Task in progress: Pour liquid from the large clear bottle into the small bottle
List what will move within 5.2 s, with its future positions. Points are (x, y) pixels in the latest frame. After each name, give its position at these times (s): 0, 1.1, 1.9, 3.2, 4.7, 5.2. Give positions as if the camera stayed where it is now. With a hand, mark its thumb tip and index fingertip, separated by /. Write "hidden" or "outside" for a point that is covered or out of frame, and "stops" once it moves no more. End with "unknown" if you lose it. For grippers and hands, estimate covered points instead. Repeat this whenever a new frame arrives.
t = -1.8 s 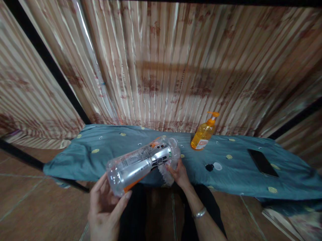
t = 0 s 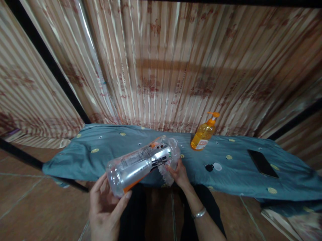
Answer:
large clear bottle with silver and orange label: (143, 165) (141, 158) (141, 158) hidden hidden (140, 157)
left hand: (130, 188)/(108, 171) (125, 169)/(111, 150) (123, 170)/(115, 151) unknown

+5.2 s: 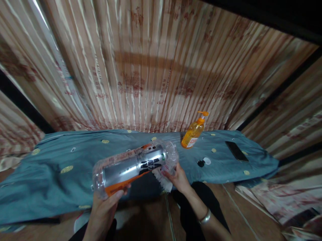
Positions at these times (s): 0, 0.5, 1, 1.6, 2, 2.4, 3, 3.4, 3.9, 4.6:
left hand: (123, 186)/(114, 165) (128, 189)/(114, 167) (125, 186)/(114, 169) (130, 189)/(114, 172) (128, 189)/(117, 182) (126, 189)/(120, 187) (126, 188)/(121, 183) (125, 188)/(120, 185) (125, 187)/(121, 185) (128, 188)/(122, 181)

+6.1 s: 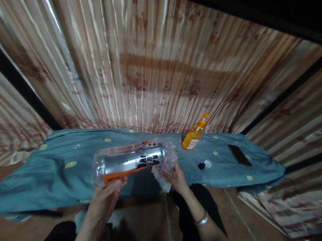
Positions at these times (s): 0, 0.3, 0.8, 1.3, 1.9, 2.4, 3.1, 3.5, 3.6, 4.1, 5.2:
large clear bottle with silver and orange label: (135, 163) (135, 163) (137, 161) (136, 162) (137, 162) (137, 162) (136, 162) (137, 158) (137, 156) (135, 158) (133, 163)
left hand: (121, 179)/(115, 173) (124, 181)/(117, 175) (125, 179)/(118, 174) (125, 179)/(119, 172) (125, 180)/(114, 160) (125, 179)/(112, 158) (124, 180)/(114, 161) (123, 173)/(117, 162) (122, 171)/(118, 160) (116, 174)/(118, 164) (118, 178)/(113, 156)

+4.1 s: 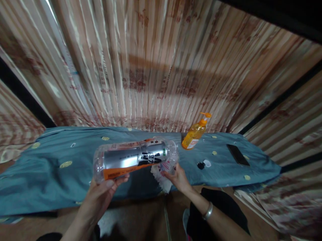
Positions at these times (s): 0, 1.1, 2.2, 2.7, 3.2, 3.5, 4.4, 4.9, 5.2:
large clear bottle with silver and orange label: (136, 159) (133, 164) stops
left hand: (116, 177)/(117, 165) (118, 181)/(112, 156) (123, 182)/(108, 153) (125, 181)/(112, 155) (126, 182)/(109, 155) (128, 182)/(106, 156) stops

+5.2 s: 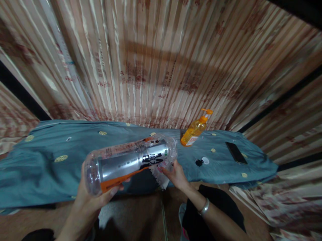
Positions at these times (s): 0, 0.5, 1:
right hand: (161, 167)/(165, 158) (161, 167)/(166, 155) (161, 163)/(172, 145)

